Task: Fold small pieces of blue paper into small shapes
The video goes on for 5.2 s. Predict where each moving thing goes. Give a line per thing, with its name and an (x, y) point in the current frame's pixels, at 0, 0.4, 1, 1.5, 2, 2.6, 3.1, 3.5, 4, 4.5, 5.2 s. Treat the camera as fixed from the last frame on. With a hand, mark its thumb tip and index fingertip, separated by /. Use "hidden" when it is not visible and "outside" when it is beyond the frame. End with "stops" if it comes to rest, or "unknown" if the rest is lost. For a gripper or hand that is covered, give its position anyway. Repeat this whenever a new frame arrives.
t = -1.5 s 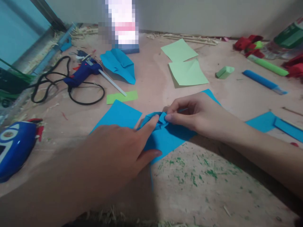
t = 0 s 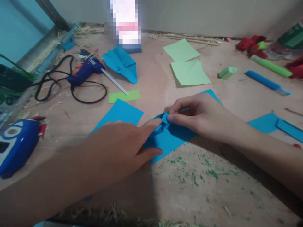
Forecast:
small folded blue paper piece: (164, 121) (163, 121) (162, 122) (162, 121) (159, 131) (159, 135) (161, 136) (161, 137) (164, 140) (161, 134) (162, 136)
left hand: (157, 147)/(159, 129) (157, 146)/(159, 123) (152, 143)/(158, 125) (147, 148)/(159, 129) (158, 119)/(159, 120) (158, 130)/(172, 103) (159, 123)/(168, 112) (160, 121)/(158, 124) (155, 124)/(153, 128) unknown
right hand: (166, 116)/(170, 123) (167, 117)/(170, 124) (166, 116)/(169, 124) (168, 118)/(170, 124) (169, 123)/(173, 130) (166, 126)/(166, 129) (168, 124)/(163, 127) (167, 125)/(161, 127) (170, 126)/(160, 129) (167, 124)/(164, 127) (164, 123)/(165, 128)

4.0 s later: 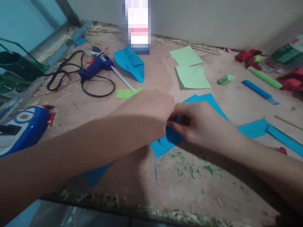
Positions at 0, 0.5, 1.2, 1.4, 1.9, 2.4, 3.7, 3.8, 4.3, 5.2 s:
small folded blue paper piece: (167, 135) (164, 130) (165, 131) (166, 131) (170, 118) (173, 112) (175, 102) (173, 103) (174, 105) (171, 108)
right hand: (173, 123)/(164, 126) (170, 121)/(167, 124) (167, 120)/(167, 125) (167, 117)/(167, 122) (167, 111)/(167, 115) (170, 106)/(177, 115) (176, 103)/(181, 107) (174, 105)/(180, 109) (176, 107)/(175, 102) (173, 109)/(172, 104)

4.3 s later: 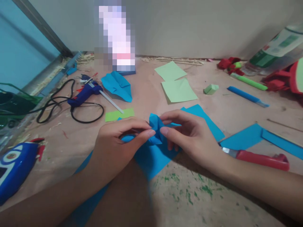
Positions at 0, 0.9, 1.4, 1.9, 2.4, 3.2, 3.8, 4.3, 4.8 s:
small folded blue paper piece: (156, 128) (154, 130) (155, 134) (159, 131) (160, 132) (159, 134) (159, 136) (159, 137) (156, 137)
left hand: (155, 130)/(153, 133) (151, 132)/(153, 136) (155, 135)/(152, 129) (157, 137)/(155, 131) (157, 135)/(155, 132) (161, 138)/(158, 130) (156, 136)/(154, 132) (156, 136)/(155, 134) (153, 140)/(152, 142)
right hand: (156, 130)/(157, 124) (155, 132)/(155, 126) (156, 134)/(154, 127) (156, 132)/(153, 134) (157, 133)/(153, 135) (155, 133)/(155, 136) (151, 138)/(155, 136) (154, 135)/(155, 139) (156, 139)/(153, 145)

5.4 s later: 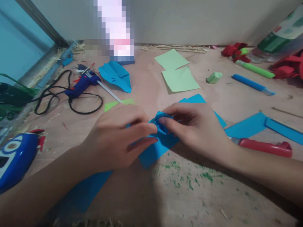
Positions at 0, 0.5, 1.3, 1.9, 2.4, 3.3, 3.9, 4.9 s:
small folded blue paper piece: (161, 122) (157, 123) (162, 120) (162, 122) (158, 116) (160, 121) (149, 128) (146, 121)
left hand: (157, 135)/(156, 131) (151, 134)/(151, 138) (158, 124)/(155, 119) (158, 123)/(155, 120) (152, 117)/(148, 114) (157, 126)/(156, 124) (144, 126)/(144, 130) unknown
right hand: (160, 119)/(158, 124) (162, 123)/(156, 126) (154, 121)/(158, 120) (156, 122)/(158, 125) (156, 115)/(161, 115) (156, 121)/(158, 124) (152, 127)/(154, 128) (151, 128)/(151, 121)

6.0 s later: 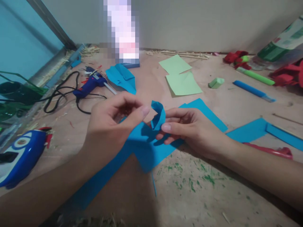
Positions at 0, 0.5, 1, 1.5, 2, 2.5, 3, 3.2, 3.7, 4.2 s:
small folded blue paper piece: (159, 116) (162, 115) (162, 117) (157, 119) (158, 122) (164, 117) (163, 121) (164, 120) (163, 119) (162, 117)
left hand: (153, 110)/(150, 111) (160, 120)/(159, 132) (159, 121)/(161, 115) (156, 117)/(157, 115) (162, 123)/(163, 120) (164, 128)/(162, 115) (164, 125)/(159, 125) (168, 127)/(162, 124) (165, 128)/(160, 121) (164, 127)/(158, 118)
right hand: (159, 131)/(155, 122) (158, 131)/(154, 123) (163, 129)/(155, 129) (159, 124)/(158, 114) (158, 126)/(161, 120) (165, 114)/(170, 112) (162, 115)/(164, 116) (163, 114)/(165, 115) (162, 115)/(166, 114) (162, 116)/(167, 118)

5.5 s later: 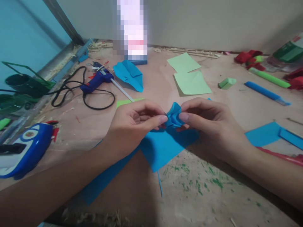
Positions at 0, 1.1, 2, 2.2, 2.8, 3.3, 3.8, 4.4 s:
left hand: (170, 118)/(166, 116) (173, 124)/(166, 117) (166, 120)/(159, 111) (166, 120)/(160, 115) (165, 118)/(163, 116) (168, 121)/(168, 121) (166, 122)/(168, 119) (165, 119)/(168, 117)
right hand: (176, 115)/(180, 113) (170, 121)/(180, 119) (171, 118)/(179, 120) (172, 118)/(178, 116) (172, 116)/(175, 118) (171, 120)/(174, 120) (174, 118)/(180, 116) (169, 121)/(173, 118)

